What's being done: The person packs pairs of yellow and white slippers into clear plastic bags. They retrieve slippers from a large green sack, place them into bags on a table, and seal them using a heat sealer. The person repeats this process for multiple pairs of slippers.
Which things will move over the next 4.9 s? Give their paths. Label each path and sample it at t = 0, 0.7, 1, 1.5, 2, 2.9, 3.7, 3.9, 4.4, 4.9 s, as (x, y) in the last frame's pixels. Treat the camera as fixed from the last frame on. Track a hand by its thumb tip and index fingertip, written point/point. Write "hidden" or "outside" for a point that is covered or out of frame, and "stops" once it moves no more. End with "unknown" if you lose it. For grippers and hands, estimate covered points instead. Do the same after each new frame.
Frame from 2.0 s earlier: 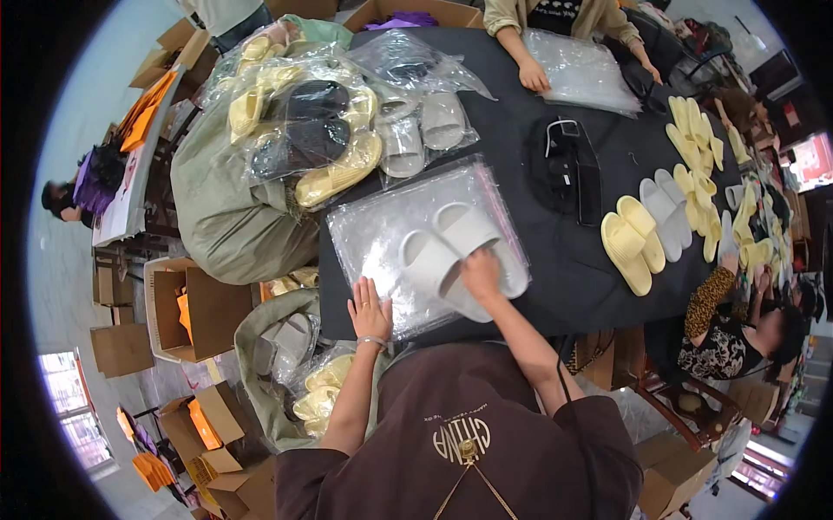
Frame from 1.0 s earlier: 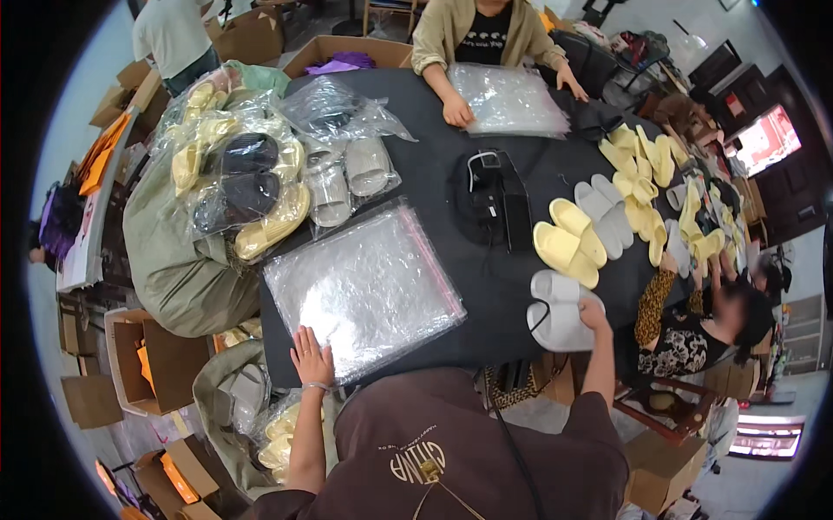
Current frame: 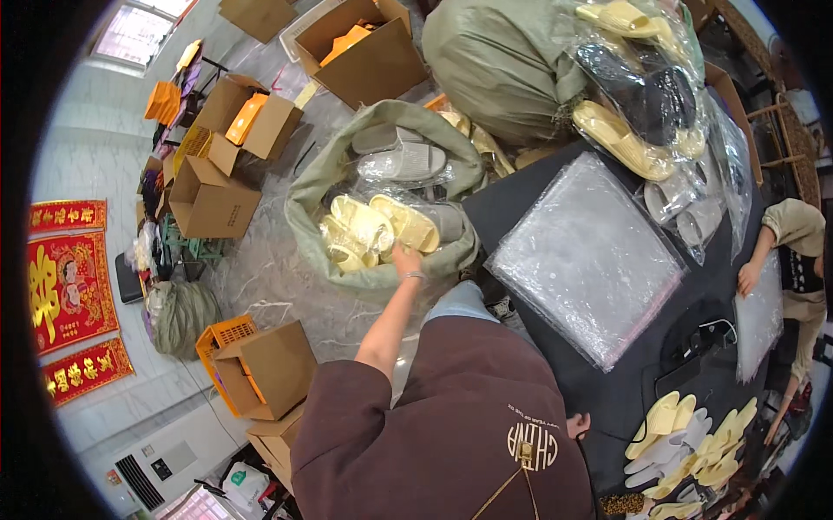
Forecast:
pair of yellow slippers: (381, 226) (381, 223) (384, 222) (383, 220) (407, 211) (395, 197) (626, 304) (613, 285) (615, 281) (613, 277)
clear plastic bag: (377, 229) (378, 226) (383, 225) (380, 222) (404, 214) (398, 203) (610, 293) (602, 276) (599, 269) (601, 266)
left hand: (416, 248)/(402, 238) (378, 249)/(387, 244) (378, 239)/(386, 248) (362, 227)/(370, 225) (442, 226)/(438, 230) (367, 229)/(365, 217) (613, 222)/(612, 215) (616, 204)/(621, 186) (520, 250)/(505, 242) (507, 241)/(497, 243)
right hand: (583, 416)/(586, 415) (578, 363)/(576, 358) (579, 360)/(577, 354) (576, 353)/(575, 349) (579, 340)/(576, 336) (576, 321)/(575, 315) (614, 354)/(633, 331) (607, 355)/(624, 349) (618, 330)/(618, 330) (634, 330)/(629, 321)

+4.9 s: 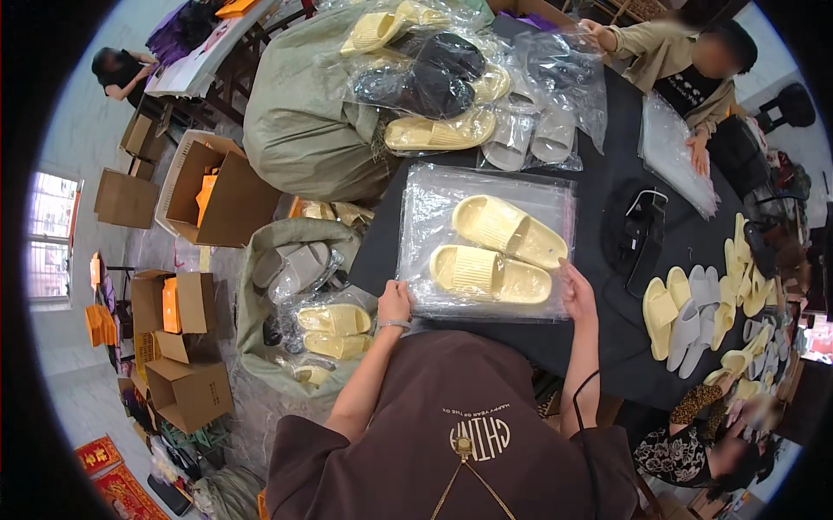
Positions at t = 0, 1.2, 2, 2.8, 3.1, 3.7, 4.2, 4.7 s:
pair of yellow slippers: (498, 250) (615, 255) (469, 247) (519, 246) (525, 240) (518, 248) (526, 249) (443, 255)
left hand: (404, 284)/(399, 291) (405, 283)/(399, 288) (410, 286)/(398, 265) (391, 278)/(388, 279) (402, 279)/(409, 285) (420, 202)/(408, 198) (413, 210)/(406, 192) (422, 237)/(422, 215)
right hand: (563, 271)/(554, 266) (617, 267)/(616, 253) (475, 250)/(484, 248) (517, 240)/(529, 251) (525, 237)/(535, 245) (515, 242)/(530, 252) (526, 242)/(534, 253) (442, 248)/(452, 252)

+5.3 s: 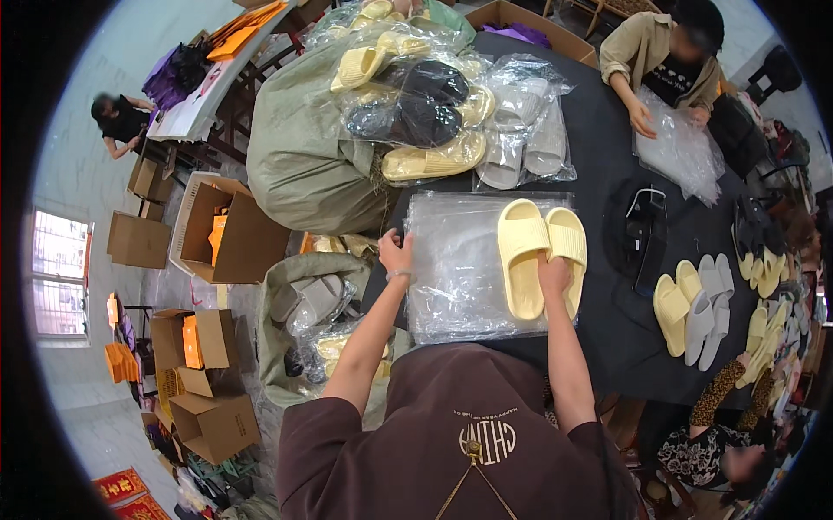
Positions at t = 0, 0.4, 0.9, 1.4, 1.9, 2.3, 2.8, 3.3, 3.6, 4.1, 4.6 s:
pair of yellow slippers: (541, 257) (544, 256) (528, 257) (493, 268) (493, 267) (493, 263) (467, 281) (566, 279) (563, 282) (594, 363) (659, 350)
left hand: (412, 236)/(397, 229) (407, 229)/(402, 231) (414, 209)/(411, 212) (420, 279)/(417, 280) (424, 315)/(429, 322) (416, 320)/(401, 304) (428, 317)/(411, 268) (430, 316)/(412, 268) (420, 274)/(412, 277) (414, 277)/(407, 278) (411, 276)/(406, 277)
right hand: (541, 252)/(552, 261) (544, 251)/(554, 260) (527, 255)/(536, 263) (490, 260)/(503, 270) (492, 260)/(506, 265) (487, 263)/(502, 272) (467, 279)/(480, 288) (564, 270)/(573, 281) (562, 276)/(568, 287) (599, 368)/(601, 361) (671, 357)/(671, 357)

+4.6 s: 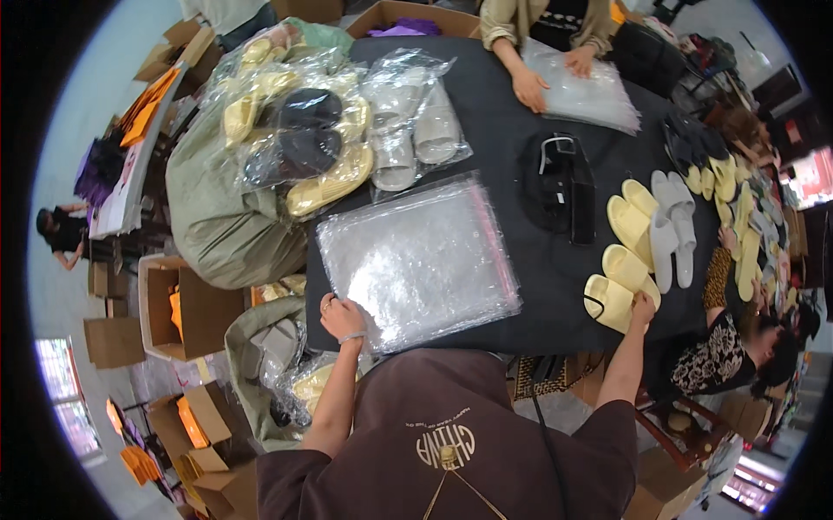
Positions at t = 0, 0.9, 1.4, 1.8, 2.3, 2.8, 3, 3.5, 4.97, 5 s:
bagged pair of yellow slippers: (314, 387) (314, 387) (314, 387) (324, 392) (255, 388) (276, 267) (322, 252) (409, 108) (420, 98) (420, 98)
bunch of bagged grey and black slippers: (277, 354) (277, 354) (277, 354) (277, 354) (277, 354) (277, 354) (277, 354) (277, 354) (303, 370) (304, 370)
left hand: (341, 301)/(337, 304) (336, 317)/(328, 317) (346, 391)/(337, 395) (348, 384)/(342, 386) (277, 401)/(278, 402) (258, 323)/(265, 316) (308, 298)/(314, 285) (400, 190)/(418, 177) (292, 382)/(301, 394) (292, 385)/(301, 394)
right hand: (636, 293)/(637, 292) (455, 313)/(446, 296) (457, 310)/(449, 293) (456, 313)/(448, 293) (424, 318)/(418, 302) (363, 325)/(362, 277) (425, 268)/(426, 243) (460, 170)/(461, 157) (432, 336)/(421, 328) (431, 336)/(420, 328)

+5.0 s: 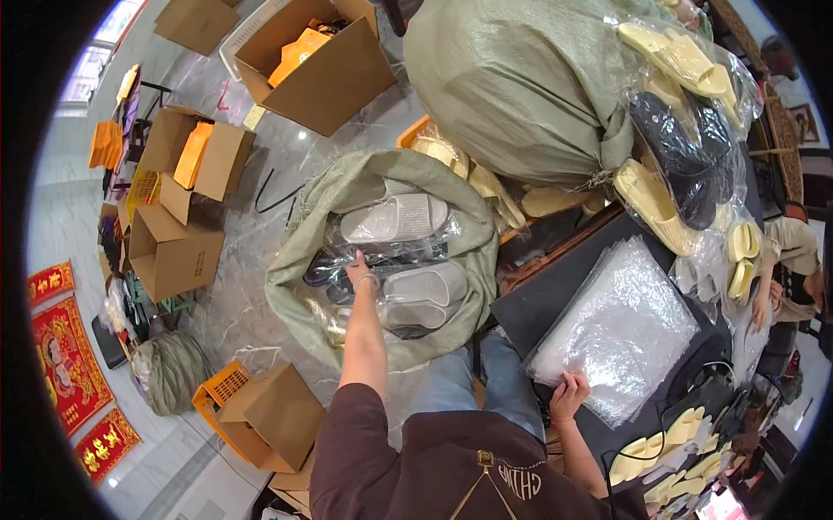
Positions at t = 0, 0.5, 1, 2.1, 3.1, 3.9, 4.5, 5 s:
bunch of bagged grey and black slippers: (394, 253) (384, 266) (350, 351) (724, 192) (733, 210) stops
bunch of bagged white slippers: hidden hidden hidden hidden (409, 223) (409, 223) (405, 232) (389, 240)
left hand: (362, 249)/(356, 261) (344, 275)/(344, 282) (274, 339)/(283, 355) (750, 117)/(751, 120) (470, 329)/(464, 319) (423, 221)/(391, 231) (396, 250)/(385, 253) (371, 258)/(360, 256)
right hand: (564, 384)/(568, 374) (560, 380)/(564, 370) (556, 379)/(562, 368) (548, 376)/(552, 369) (564, 374)/(566, 370) (573, 377)/(573, 372) stops

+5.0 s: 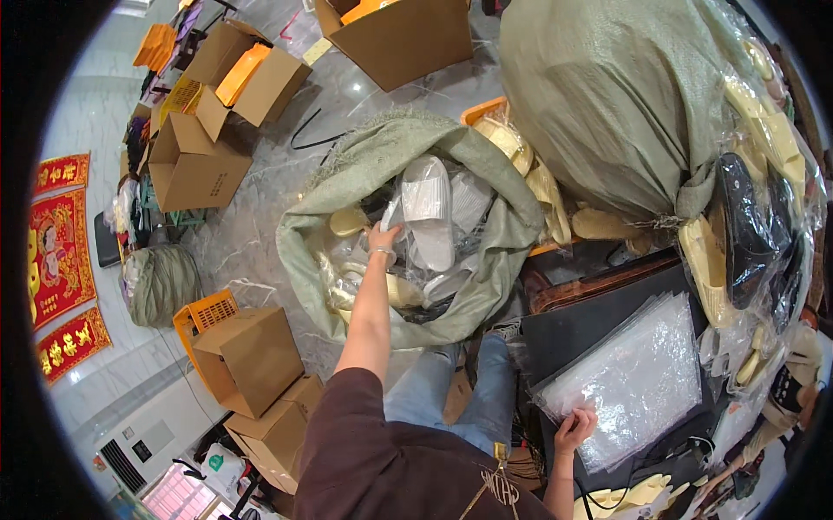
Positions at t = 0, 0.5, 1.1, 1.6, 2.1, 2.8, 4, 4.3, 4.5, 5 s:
bunch of bagged white slippers: (424, 214) (435, 211) (370, 293) (500, 400) hidden (777, 341) (797, 311) (771, 321) (765, 336) (769, 369)
left hand: (400, 227)/(388, 222) (404, 226)/(392, 223) (310, 301)/(295, 286) (344, 436)/(330, 411) unknown
right hand: (575, 414)/(576, 411) (573, 412)/(576, 409) (569, 410)/(573, 406) (568, 409)/(572, 408) (563, 404)/(567, 402) stops

